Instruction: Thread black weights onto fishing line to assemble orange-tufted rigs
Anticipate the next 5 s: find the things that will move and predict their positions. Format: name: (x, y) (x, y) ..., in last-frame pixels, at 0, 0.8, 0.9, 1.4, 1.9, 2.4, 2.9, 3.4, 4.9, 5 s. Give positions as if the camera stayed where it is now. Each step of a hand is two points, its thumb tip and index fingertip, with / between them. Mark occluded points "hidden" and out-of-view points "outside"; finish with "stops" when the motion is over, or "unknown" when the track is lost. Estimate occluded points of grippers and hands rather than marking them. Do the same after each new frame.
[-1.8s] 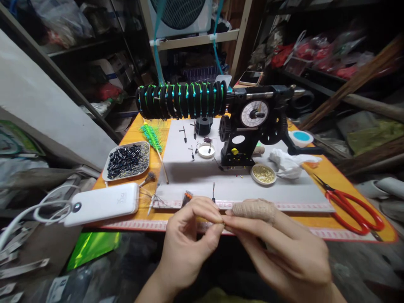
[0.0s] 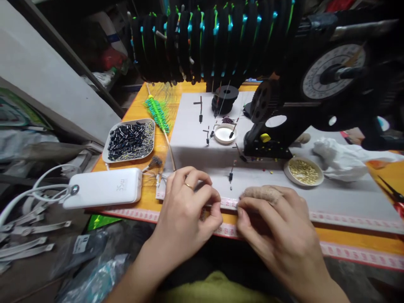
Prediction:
red-handled pliers: (396, 200) (396, 200) (396, 200) (396, 200) (396, 200) (396, 200) (396, 200) (396, 200) hidden outside
fishing line rig with black weight: (230, 177) (238, 177) (238, 177) (239, 177) (239, 177) (239, 177) (258, 213) (269, 223) (253, 216) (254, 222)
small brass crimp sleeve: (237, 209) (246, 207) (249, 207) (249, 208) (248, 208) (248, 208) hidden hidden hidden hidden
left hand: (213, 200)/(216, 204) (211, 199)/(217, 204) (212, 198)/(218, 203) (211, 200)/(215, 203) (210, 199)/(214, 203) (209, 197)/(213, 202) (228, 255)/(249, 268) (321, 259)/(316, 274) (280, 231)/(304, 248) (280, 239)/(309, 259)
right hand: (242, 206)/(241, 207) (254, 208)/(253, 211) (257, 208)/(256, 211) (258, 207)/(257, 211) (254, 208)/(254, 209) (255, 206)/(255, 209) (292, 267)/(280, 271) outside/(273, 289) unknown

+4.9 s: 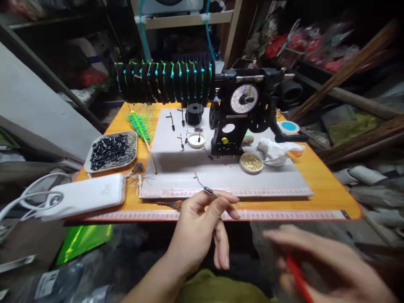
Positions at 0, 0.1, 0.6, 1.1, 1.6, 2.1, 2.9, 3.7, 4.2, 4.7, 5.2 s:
red-handled pliers: hidden (260, 264) (258, 269) (320, 188) (333, 194) stops
fishing line rig with black weight: (208, 190) (209, 194) (211, 198) (212, 199) (211, 190) (211, 188) hidden (212, 193) (219, 201) (207, 213) (212, 223)
left hand: (223, 195)/(237, 203) (223, 200)/(239, 208) (230, 206)/(241, 216) (228, 211)/(235, 224) (217, 210)/(226, 209) (224, 254)/(222, 275) (210, 212)/(227, 253) (207, 184)/(224, 185) (217, 191)/(227, 220) (204, 208)/(222, 241) (207, 217)/(228, 253)

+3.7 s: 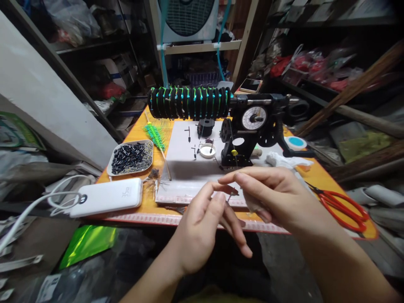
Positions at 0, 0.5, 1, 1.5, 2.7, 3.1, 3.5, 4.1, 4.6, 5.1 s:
fishing line rig with black weight: (229, 199) (235, 206) (224, 216) (229, 225) (222, 204) (226, 207) (216, 208) (229, 195) (227, 214) (217, 221)
left hand: (224, 191)/(238, 193) (233, 197)/(242, 225) (220, 213)/(239, 242) (223, 221)/(244, 254) (217, 195)/(237, 210) (225, 203)/(235, 221) (217, 190)/(220, 179) (234, 190)/(235, 206) (227, 205)/(232, 226) (209, 219)/(217, 233)
right hand: (234, 176)/(219, 184) (241, 155)/(261, 183) (238, 154)/(257, 181) (242, 153)/(263, 181) (246, 149)/(268, 179) (246, 149)/(267, 179) (246, 152)/(254, 180) (238, 152)/(253, 181) (237, 150)/(250, 176) (220, 216)/(220, 216)

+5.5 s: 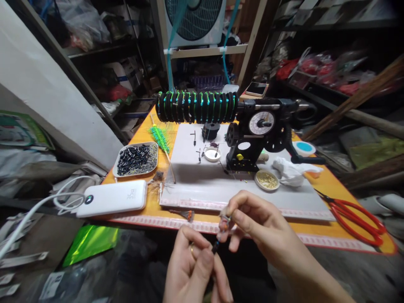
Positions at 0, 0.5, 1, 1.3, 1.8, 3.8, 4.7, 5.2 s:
fishing line rig with black weight: (215, 247) (218, 246) (244, 215) (247, 211) (246, 210) hidden hidden hidden
black winding drum with green-tufted rigs: (197, 108) (197, 108) (197, 108) (197, 108) (197, 108) (205, 104) (199, 107) (199, 107)
left hand: (204, 244)/(206, 253) (206, 245)/(205, 254) (227, 163)/(224, 148) (227, 134)/(220, 128) (226, 148)/(225, 154) (197, 91)/(196, 86) (152, 172)/(143, 174) (149, 165)/(143, 166)
right hand: (230, 211)/(228, 218) (231, 208)/(229, 219) (247, 201)/(247, 206) (247, 196)/(246, 200) (248, 191)/(247, 194) unknown

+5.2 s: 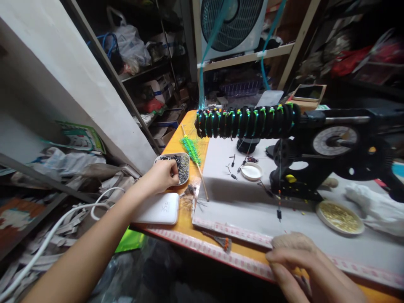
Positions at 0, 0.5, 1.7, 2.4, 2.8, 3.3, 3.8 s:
small black swivel weight: hidden hidden (248, 271) (250, 272) (249, 273) (258, 280) hidden
left hand: (181, 177)/(176, 178) (176, 175)/(180, 176) (249, 270)/(245, 268) (249, 270)/(246, 268) (251, 271)/(249, 273) (267, 292)/(254, 283) outside

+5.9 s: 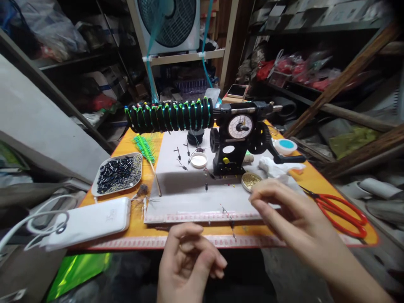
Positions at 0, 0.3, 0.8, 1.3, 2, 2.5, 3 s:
fishing line rig with black weight: (232, 224) (215, 242) (210, 244) (209, 245) (209, 248) (212, 240) (229, 224)
small brass crimp sleeve: (251, 199) (223, 244) (215, 253) (215, 253) (213, 263) hidden hidden
left hand: (210, 243)/(200, 230) (213, 249)/(200, 229) (209, 263)/(197, 236) (208, 264)/(196, 239) (204, 264)/(191, 240) (220, 284)/(212, 264) (205, 249)/(216, 253)
right hand: (254, 198)/(254, 206) (228, 238)/(227, 256) (217, 247)/(224, 264) (218, 247)/(224, 266) (219, 260)/(218, 277) (225, 262)/(223, 281) (232, 269)/(231, 281)

